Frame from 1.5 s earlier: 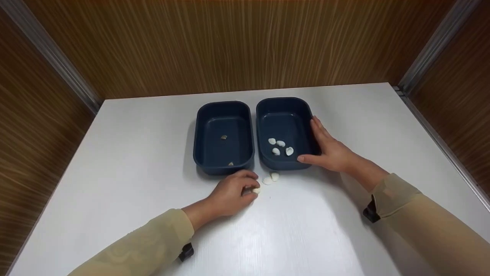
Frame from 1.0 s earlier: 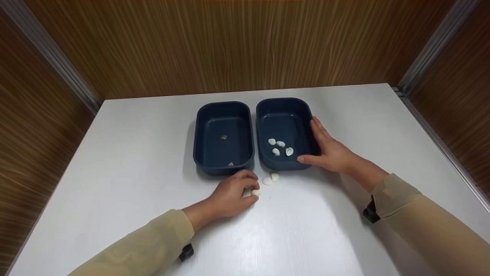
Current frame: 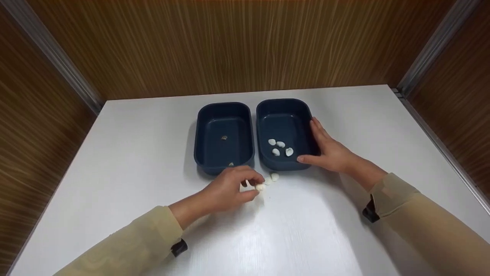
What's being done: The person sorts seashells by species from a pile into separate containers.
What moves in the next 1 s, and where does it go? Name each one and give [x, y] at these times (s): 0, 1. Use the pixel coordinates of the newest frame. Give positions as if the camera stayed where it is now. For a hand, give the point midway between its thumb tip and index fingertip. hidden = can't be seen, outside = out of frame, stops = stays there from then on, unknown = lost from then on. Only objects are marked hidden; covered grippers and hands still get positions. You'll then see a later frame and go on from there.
white seashell: [260, 187] [273, 133]
left hand: [264, 185] [278, 131]

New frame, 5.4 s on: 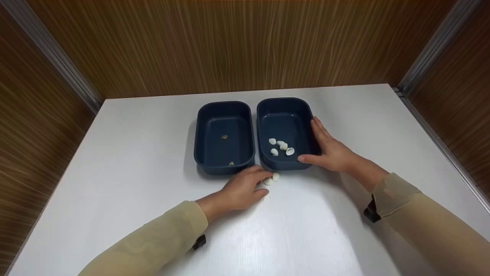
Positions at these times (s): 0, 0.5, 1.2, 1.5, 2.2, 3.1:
white seashell: [268, 182] [266, 184] [266, 186] [266, 187] [266, 190] [274, 155]
left hand: [274, 180] [272, 182] [271, 184] [271, 184] [271, 188] [280, 154]

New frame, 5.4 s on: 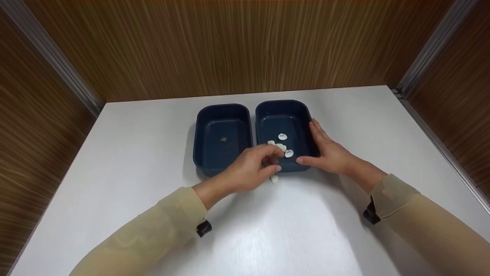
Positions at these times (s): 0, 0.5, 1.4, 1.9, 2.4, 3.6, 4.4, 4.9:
white seashell: [274, 179] [274, 179] [274, 179] [274, 181] [271, 190] [272, 193] [272, 148] [276, 139]
left hand: [286, 161] [281, 180] [277, 180] [278, 182] [277, 188] [277, 191] [277, 147] [280, 137]

